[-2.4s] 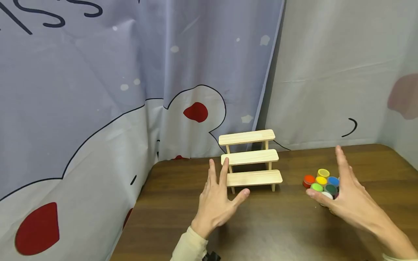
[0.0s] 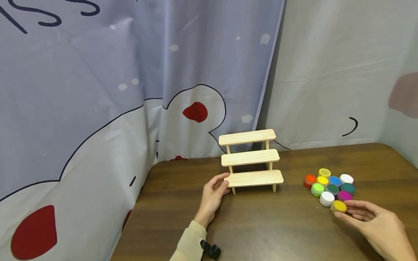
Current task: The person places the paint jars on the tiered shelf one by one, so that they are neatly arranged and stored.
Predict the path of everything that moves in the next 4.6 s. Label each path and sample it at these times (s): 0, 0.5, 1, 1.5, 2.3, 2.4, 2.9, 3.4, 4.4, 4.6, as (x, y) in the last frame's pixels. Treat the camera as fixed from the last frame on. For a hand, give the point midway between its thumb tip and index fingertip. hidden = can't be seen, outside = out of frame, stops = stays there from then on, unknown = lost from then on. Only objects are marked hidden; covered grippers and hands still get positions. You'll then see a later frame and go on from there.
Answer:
ochre-yellow paint jar: (339, 207) (339, 207) (341, 208) (344, 190) (328, 149) (325, 146) (302, 138) (279, 131) (241, 128) (236, 129)
right hand: (336, 206) (334, 205) (336, 203) (338, 187) (321, 149) (318, 146) (297, 137) (274, 131) (237, 128) (232, 129)

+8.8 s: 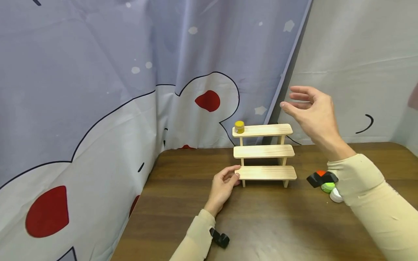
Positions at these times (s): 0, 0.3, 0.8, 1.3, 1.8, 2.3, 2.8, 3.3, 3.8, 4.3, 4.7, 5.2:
right hand: (282, 97) (300, 96) (326, 94) (353, 94) (374, 103) (385, 113) (388, 125) (381, 146) (372, 166) (367, 179) (363, 186) (359, 188)

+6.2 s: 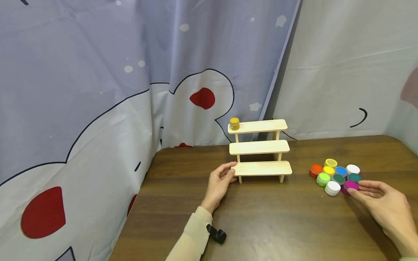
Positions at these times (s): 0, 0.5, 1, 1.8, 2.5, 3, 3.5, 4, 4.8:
magenta paint jar: (350, 188) (351, 187) (351, 188) (352, 187) (355, 186) (354, 177) (351, 161) (341, 143) (310, 129)
right hand: (349, 185) (347, 184) (347, 184) (347, 184) (351, 182) (348, 175) (345, 159) (335, 142) (305, 128)

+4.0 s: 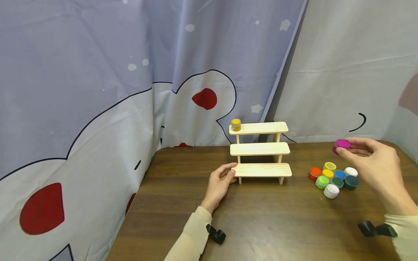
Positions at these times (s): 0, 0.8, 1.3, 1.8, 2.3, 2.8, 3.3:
magenta paint jar: (342, 146) (311, 132) (297, 128) (283, 124) (273, 123) (264, 121) (256, 122)
right hand: (335, 145) (306, 131) (292, 127) (278, 124) (269, 122) (259, 121) (252, 121)

